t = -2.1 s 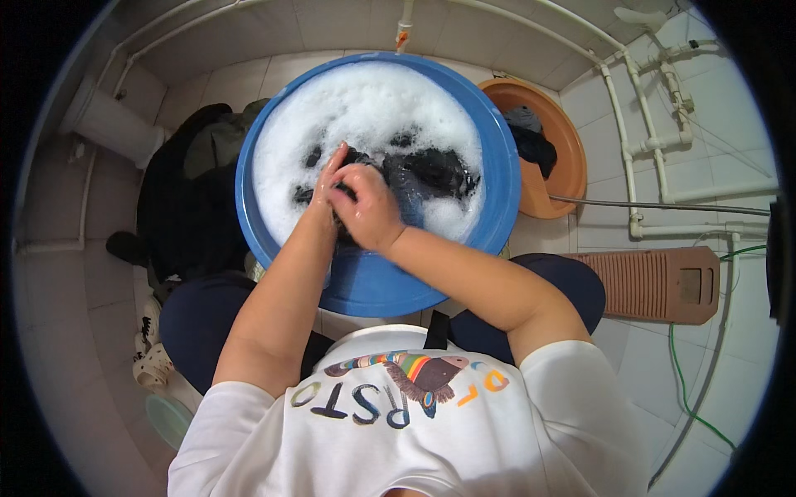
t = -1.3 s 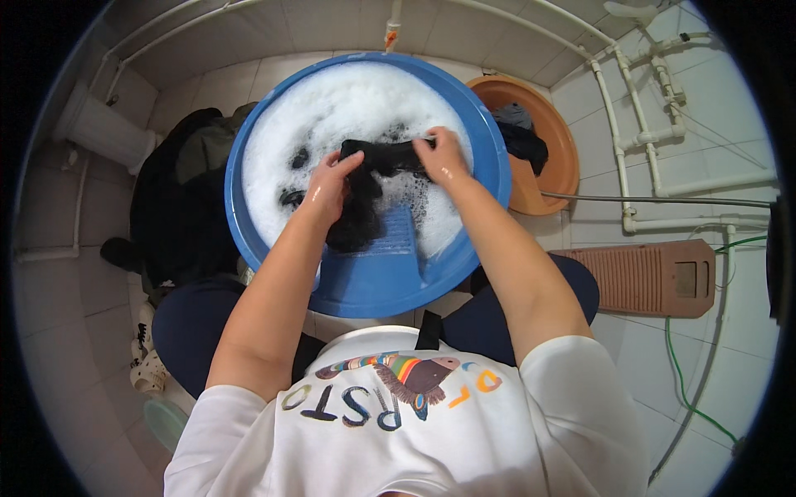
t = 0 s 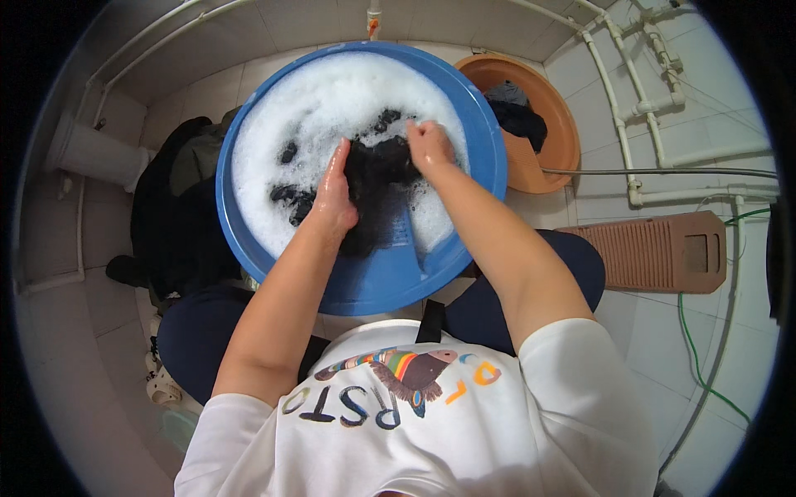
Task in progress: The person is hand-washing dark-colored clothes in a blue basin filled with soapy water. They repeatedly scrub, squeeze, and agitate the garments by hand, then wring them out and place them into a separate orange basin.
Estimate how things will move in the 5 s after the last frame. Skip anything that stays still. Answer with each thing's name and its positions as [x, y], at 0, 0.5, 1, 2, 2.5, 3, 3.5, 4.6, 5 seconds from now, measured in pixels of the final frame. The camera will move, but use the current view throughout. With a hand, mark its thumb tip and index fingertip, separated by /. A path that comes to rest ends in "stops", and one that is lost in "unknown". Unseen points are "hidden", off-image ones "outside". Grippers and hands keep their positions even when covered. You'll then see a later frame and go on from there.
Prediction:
wet black garment: [374, 176] [358, 196] [372, 215] [360, 170] [356, 171] [381, 199] [349, 180] [381, 167] [360, 184]
left hand: [344, 144]/[372, 150] [321, 145]/[350, 147] [352, 163]/[365, 164] [318, 157]/[343, 159] [329, 167]/[350, 166] [384, 215]/[362, 197] [308, 152]/[329, 153] [344, 146]/[377, 155] [332, 151]/[357, 155]
right hand: [402, 128]/[410, 140] [349, 154]/[369, 148] [346, 168]/[353, 170] [323, 214]/[318, 189] [342, 176]/[347, 174] [388, 169]/[392, 156] [392, 175]/[410, 172] [412, 117]/[420, 130] [365, 158]/[383, 150]

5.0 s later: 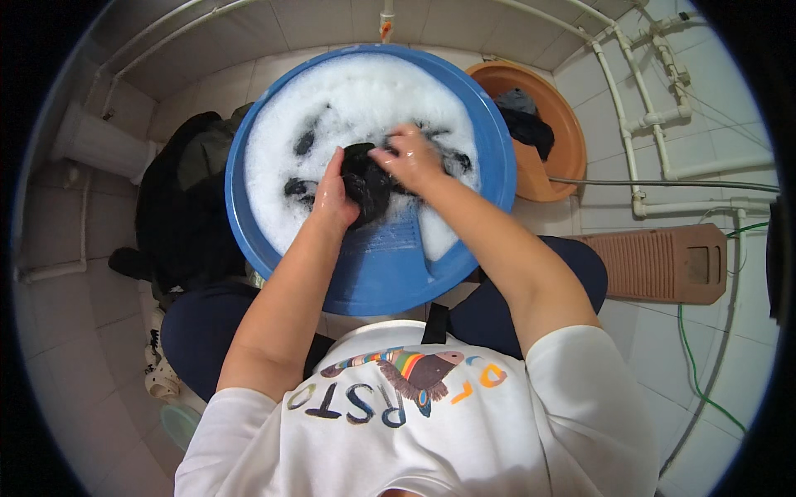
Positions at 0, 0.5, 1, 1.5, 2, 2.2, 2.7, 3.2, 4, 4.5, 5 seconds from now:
wet black garment: [368, 181] [385, 207] [368, 168] [369, 167] [354, 170] [381, 180] [363, 183] [378, 198] [363, 181] [383, 209] [371, 170]
left hand: [341, 147]/[366, 153] [361, 158]/[380, 162] [330, 140]/[349, 137] [312, 144]/[347, 144] [342, 166]/[360, 168] [357, 146]/[381, 152] [334, 151]/[353, 152] [360, 162]/[379, 165] [332, 150]/[350, 151] [348, 158]/[368, 151] [330, 147]/[350, 146]
right hand: [375, 156]/[392, 148] [359, 153]/[378, 163] [402, 131]/[405, 144] [326, 186]/[342, 175] [344, 172]/[352, 176] [402, 136]/[411, 139] [387, 163]/[394, 146] [367, 154]/[377, 153] [388, 151]/[400, 144] [361, 161]/[369, 160] [408, 126]/[421, 137]

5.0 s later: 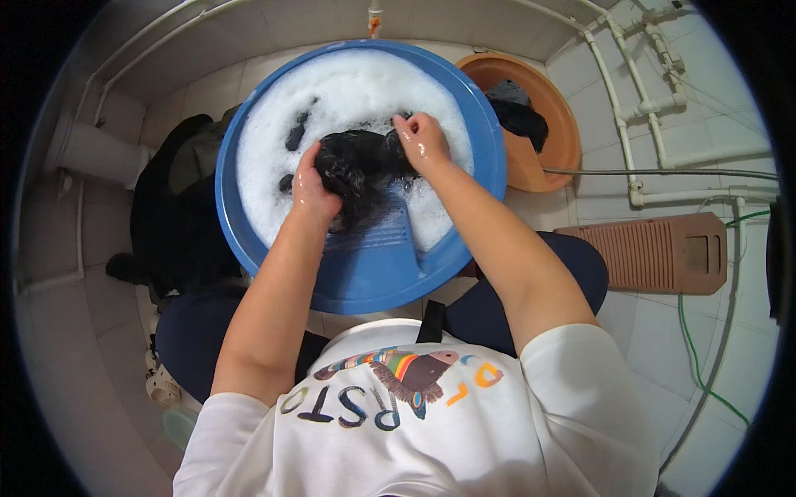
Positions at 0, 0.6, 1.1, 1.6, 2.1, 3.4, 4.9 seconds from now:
wet black garment: [361, 165] [354, 159] [347, 161] [369, 178] [354, 155] [394, 140] [336, 133]
left hand: [319, 143]/[339, 142] [308, 156]/[334, 151] [323, 154]/[348, 159] [374, 202]/[357, 172] [326, 136]/[341, 140] [323, 181]/[317, 174] [264, 100]/[264, 103]
right hand: [397, 119]/[410, 130] [305, 216]/[301, 197] [321, 185]/[325, 179] [386, 169]/[384, 155] [383, 146]/[391, 134] [448, 72]/[447, 82] [403, 91]/[418, 101]

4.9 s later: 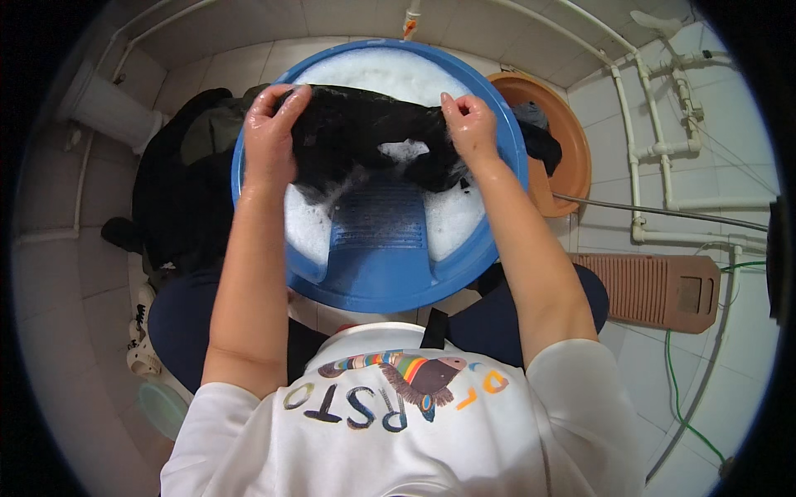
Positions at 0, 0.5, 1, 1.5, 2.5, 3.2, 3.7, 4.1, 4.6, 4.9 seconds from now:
wet black garment: [369, 134] [382, 175] [379, 162] [375, 155] [379, 178] [367, 155] [365, 161] [356, 170] [352, 153] [359, 171]
left hand: [306, 89]/[305, 91] [362, 187]/[347, 165] [346, 173]/[333, 145] [318, 132]/[359, 124] [371, 153]/[387, 154] [326, 143]/[336, 140] [341, 150]/[353, 147] [340, 153]/[360, 153] [316, 136]/[327, 151] [331, 132]/[365, 143]
right hand: [439, 103]/[450, 115] [426, 162]/[442, 151] [439, 160]/[445, 155] [400, 118]/[391, 136] [381, 139]/[388, 142] [424, 164]/[442, 165] [330, 206]/[338, 195] [355, 155]/[368, 156] [409, 171]/[421, 159] [355, 194]/[352, 163]

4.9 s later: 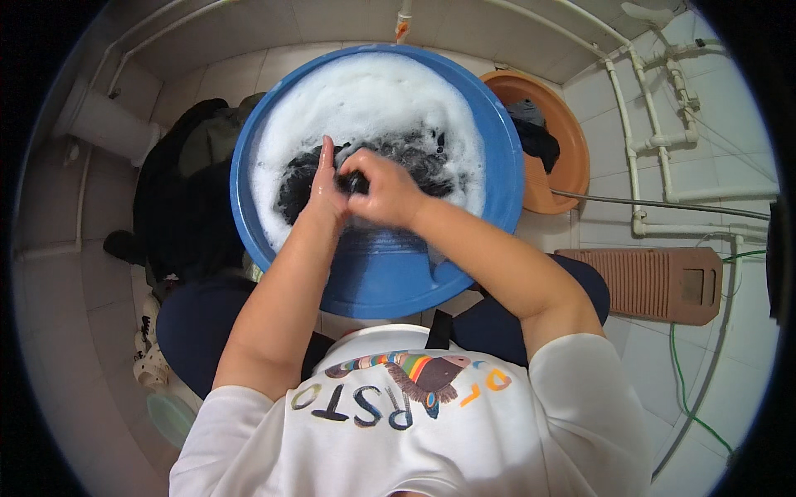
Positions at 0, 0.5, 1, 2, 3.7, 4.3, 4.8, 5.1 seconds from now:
wet black garment: [356, 176] [360, 176] [338, 153] [323, 148] [329, 152] [333, 149] [342, 143] [349, 137]
left hand: [326, 139]/[361, 149] [353, 161]/[371, 161] [261, 150]/[295, 149] [357, 154]/[374, 153] [357, 171]/[374, 169] [364, 159]/[373, 162] [335, 155]/[346, 158] [309, 152]/[308, 154]
right hand: [352, 200]/[348, 170] [370, 166]/[376, 168] [396, 177]/[405, 150] [324, 228]/[336, 221] [346, 192]/[350, 192] [391, 173]/[401, 163] [392, 172]/[405, 162] [434, 151]/[443, 143]

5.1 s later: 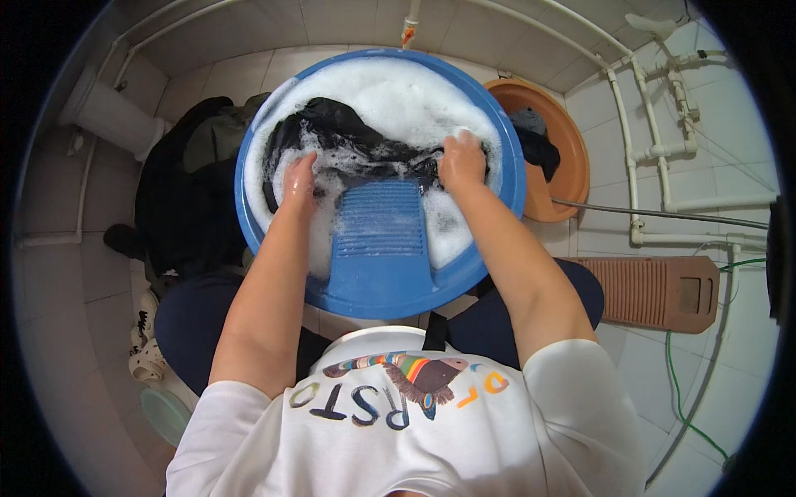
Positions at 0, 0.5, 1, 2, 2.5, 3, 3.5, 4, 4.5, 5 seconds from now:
wet black garment: [354, 139] [348, 163] [356, 161] [390, 177] [390, 170] [374, 189] [393, 173] [375, 165] [388, 173] [381, 200]
left hand: [314, 152]/[313, 155] [342, 143]/[365, 154] [349, 145]/[364, 155] [380, 156]/[395, 161] [313, 147]/[341, 150] [370, 156]/[388, 160] [380, 194]/[362, 161] [344, 195]/[328, 188] [345, 145]/[367, 146] [363, 148]/[384, 158]
right hand: [437, 156]/[446, 148] [366, 225]/[361, 212] [422, 177]/[436, 175] [389, 150]/[397, 162] [407, 162]/[405, 151] [376, 174]/[379, 175] [426, 150]/[427, 134] [428, 175]/[430, 168] [342, 213]/[350, 184] [368, 155]/[379, 164]

